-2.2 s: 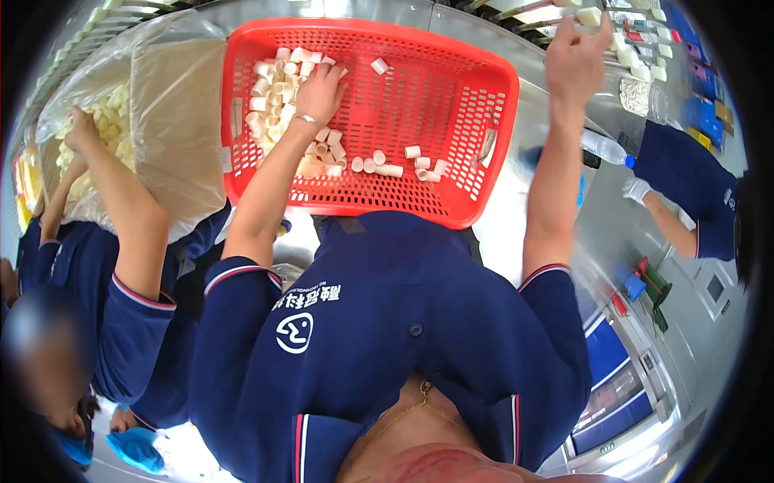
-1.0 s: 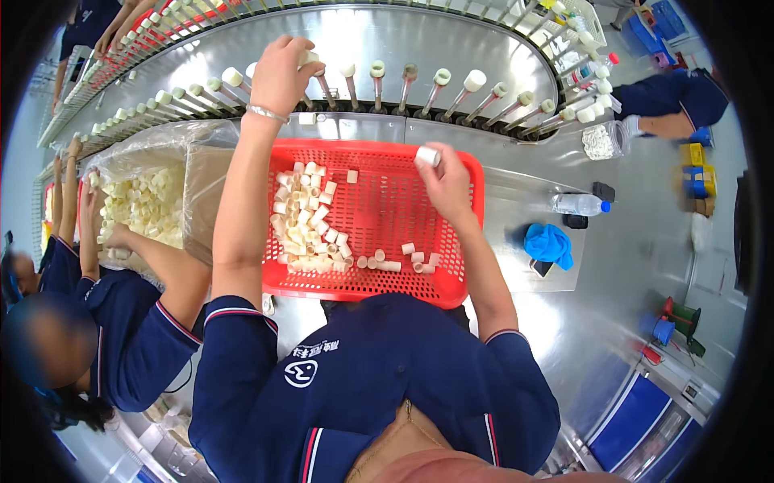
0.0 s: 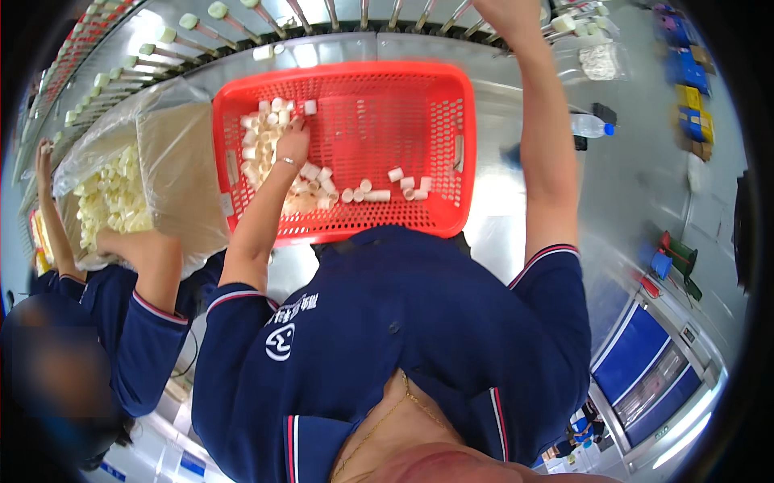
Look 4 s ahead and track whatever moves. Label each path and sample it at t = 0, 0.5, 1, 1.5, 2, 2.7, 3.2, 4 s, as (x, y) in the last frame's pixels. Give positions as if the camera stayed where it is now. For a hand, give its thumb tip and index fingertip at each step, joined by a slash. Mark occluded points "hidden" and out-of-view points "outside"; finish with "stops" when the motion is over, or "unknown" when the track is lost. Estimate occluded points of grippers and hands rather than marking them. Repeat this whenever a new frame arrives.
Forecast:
white plastic cap: hidden hidden (337, 147) (295, 65) hidden hidden hidden hidden
white plastic cap: hidden hidden hidden hidden (401, 154) (488, 9) hidden hidden
white plastic cap: hidden hidden hidden hidden hidden (338, 145) (332, 108) (224, 11)
white plastic cap: hidden hidden hidden hidden (403, 183) (403, 183) (393, 184) outside
left hand: (303, 139)/(305, 131) (326, 141)/(321, 128) (346, 155)/(341, 141) (316, 68)/(298, 44) outside (340, 152)/(338, 136) (342, 115)/(334, 93) (233, 10)/outside
right hand: outside (511, 13)/outside (469, 9)/outside (414, 183)/(416, 182) (396, 165)/(395, 158) (457, 16)/(486, 15) (396, 186)/(395, 174) outside

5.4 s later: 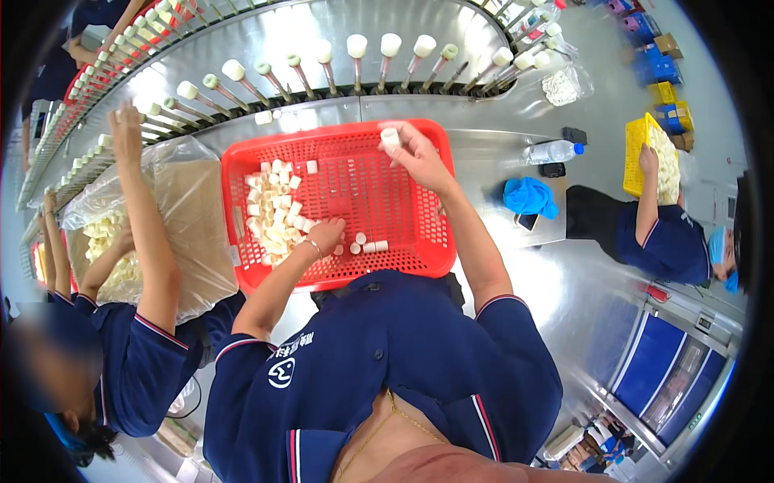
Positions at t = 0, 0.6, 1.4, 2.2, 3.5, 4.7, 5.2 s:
white plastic cap: (389, 138) (369, 40) hidden hidden hidden hidden hidden
white plastic cap: (337, 249) (332, 136) hidden hidden hidden hidden hidden
white plastic cap: (381, 245) (381, 245) (361, 239) (362, 180) hidden hidden hidden
white plastic cap: hidden hidden hidden hidden (328, 164) (306, 52) (306, 52)
white plastic cap: hidden hidden hidden (392, 241) hidden (441, 40) hidden
white plastic cap: hidden hidden hidden hidden (340, 204) (340, 204) (370, 164)
left hand: (340, 240)/(338, 231) (340, 148)/(338, 121) (313, 60)/(303, 48) (337, 253)/(339, 247) (328, 165)/(330, 145) (333, 98)/(331, 74) (308, 184)/(316, 168)
right hand: (388, 149)/(386, 129) (363, 45)/(378, 31) (367, 244)/(363, 231) (363, 190)/(369, 181) (385, 246)/(389, 229) (430, 44)/(451, 32) (372, 172)/(377, 162)

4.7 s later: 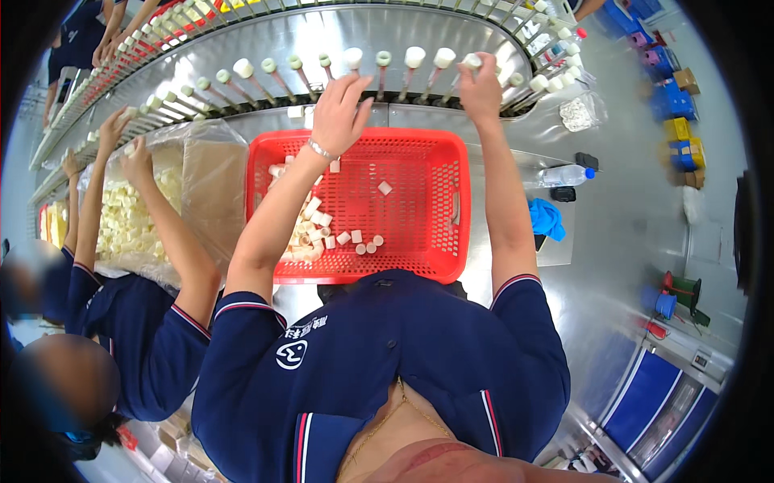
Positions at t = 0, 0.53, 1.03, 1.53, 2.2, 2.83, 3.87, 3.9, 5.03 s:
white plastic cap: (335, 165) (339, 156) (344, 146) hidden hidden hidden hidden hidden hidden
white plastic cap: (385, 187) (397, 168) (392, 170) (411, 106) hidden hidden hidden hidden hidden
white plastic cap: hidden hidden hidden hidden (322, 165) (339, 176) (351, 49) (359, 48) hidden
white plastic cap: (379, 240) (379, 240) (379, 240) (379, 240) (379, 240) (379, 240) (427, 144) (432, 141) hidden
left hand: (370, 102)/(372, 80) (330, 185)/(339, 171) (351, 154)/(346, 138) (353, 69)/(343, 57) (308, 158)/(309, 146) (341, 180)/(340, 169) (366, 57)/(355, 39) (373, 57)/(359, 40) (344, 219)/(351, 205)
right hand: (461, 64)/(480, 56) (393, 180)/(399, 171) (386, 183)/(390, 173) (397, 123)/(405, 110) (445, 63)/(459, 61) (374, 229)/(390, 218) (420, 146)/(414, 142) (425, 143)/(419, 137) (461, 129)/(470, 124)

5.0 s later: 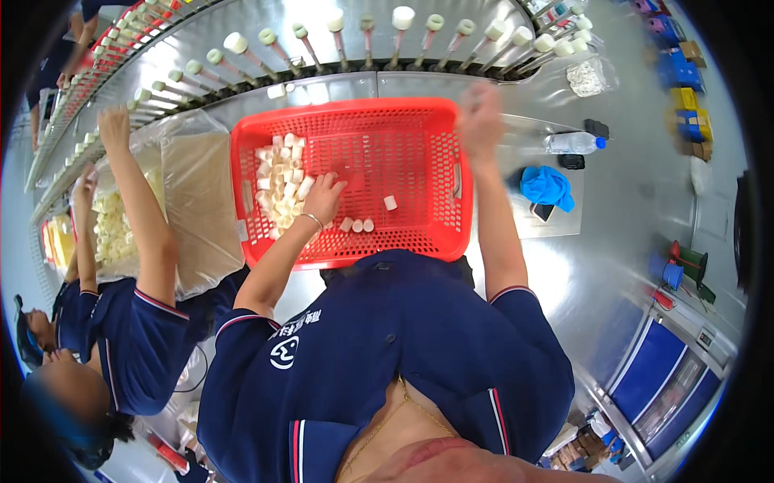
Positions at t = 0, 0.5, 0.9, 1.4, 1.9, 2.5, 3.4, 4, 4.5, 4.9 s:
white plastic cap: (389, 203) (392, 171) (413, 78) hidden hidden hidden hidden hidden hidden hidden
white plastic cap: hidden hidden (367, 203) (322, 111) (248, 51) hidden hidden hidden hidden hidden
white plastic cap: hidden hidden hidden (362, 214) (365, 202) (369, 191) (290, 76) hidden hidden hidden
white plastic cap: hidden hidden hidden (345, 226) (345, 226) (345, 226) (358, 229) (288, 171) (244, 182) (221, 79)
white plastic cap: hidden hidden hidden hidden hidden hidden hidden (325, 242) (336, 224) (342, 213)
left hand: (340, 196)/(347, 181) (358, 232)/(356, 220) (366, 225)/(363, 211) (326, 115)/(330, 100) (263, 56)/(247, 45) (377, 121)/(375, 88) (360, 237)/(359, 222) (302, 182)/(296, 152) (240, 188)/(248, 160) (232, 85)/(221, 74)
right hand: (459, 97)/(469, 90) (385, 183)/(385, 168) (406, 82)/(412, 67) (428, 27)/(446, 17) (371, 214)/(362, 196) (372, 188)/(372, 180) (340, 66)/(329, 58) (387, 27)/(399, 12) (342, 214)/(354, 196) (346, 213)/(350, 208)

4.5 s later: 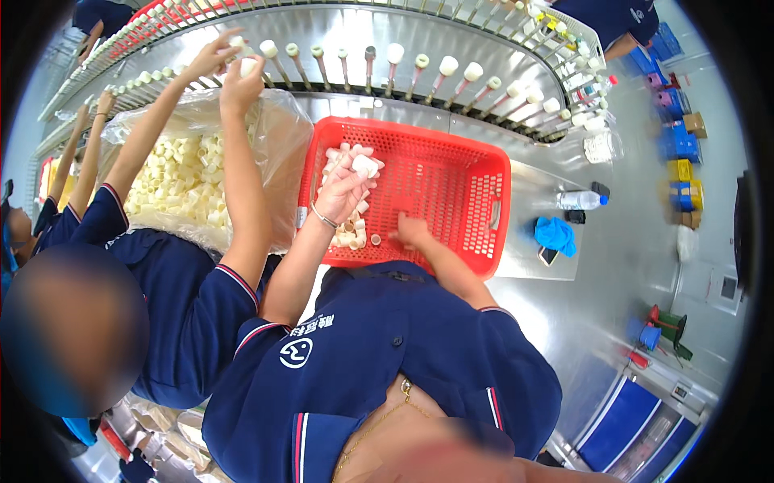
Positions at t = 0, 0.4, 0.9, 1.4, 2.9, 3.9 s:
white plastic cap: (364, 167) (363, 72) hidden hidden hidden hidden
white plastic cap: (402, 231) (400, 225) (520, 86) hidden hidden hidden
white plastic cap: hidden hidden hidden hidden (458, 195) (441, 198)
left hand: (356, 171)/(365, 151) (369, 82)/(363, 68) (426, 76)/(434, 58) (355, 197)/(354, 182) (404, 136)/(399, 118) (400, 211)/(412, 198)
right hand: (389, 229)/(401, 215) (397, 227)/(399, 224) (493, 92)/(503, 88) (485, 140)/(500, 131) (471, 78)/(478, 71) (435, 200)/(444, 192)

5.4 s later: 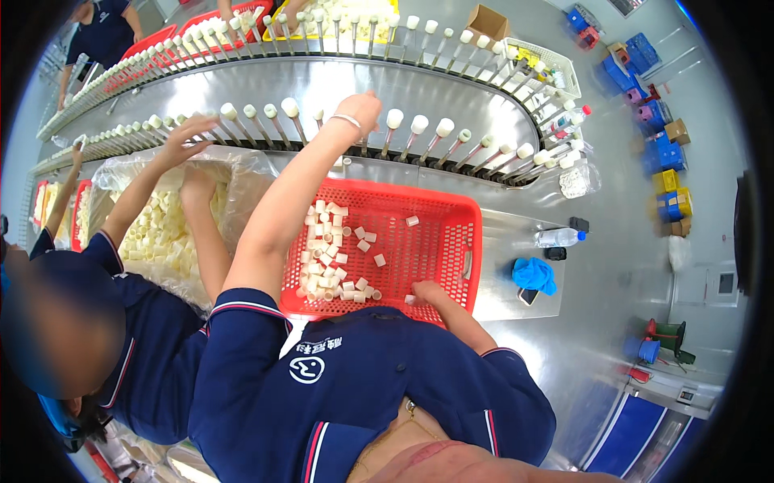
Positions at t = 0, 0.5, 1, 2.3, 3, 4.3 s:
white plastic cap: hidden (401, 251) (452, 140) hidden hidden hidden
white plastic cap: (380, 260) (380, 260) (380, 260) (422, 237) hidden hidden
white plastic cap: (412, 221) (412, 221) (412, 221) (412, 221) (412, 221) (451, 130)
left hand: (373, 125)/(370, 111) (342, 272)/(346, 252) (339, 285)/(339, 279) (372, 162)/(366, 140) (418, 140)/(425, 128) (378, 198)/(377, 180)
right hand: (408, 304)/(417, 291) (398, 255)/(400, 241) (441, 148)/(450, 136) (419, 238)/(421, 230) (463, 139)/(476, 128) (444, 136)/(457, 126)

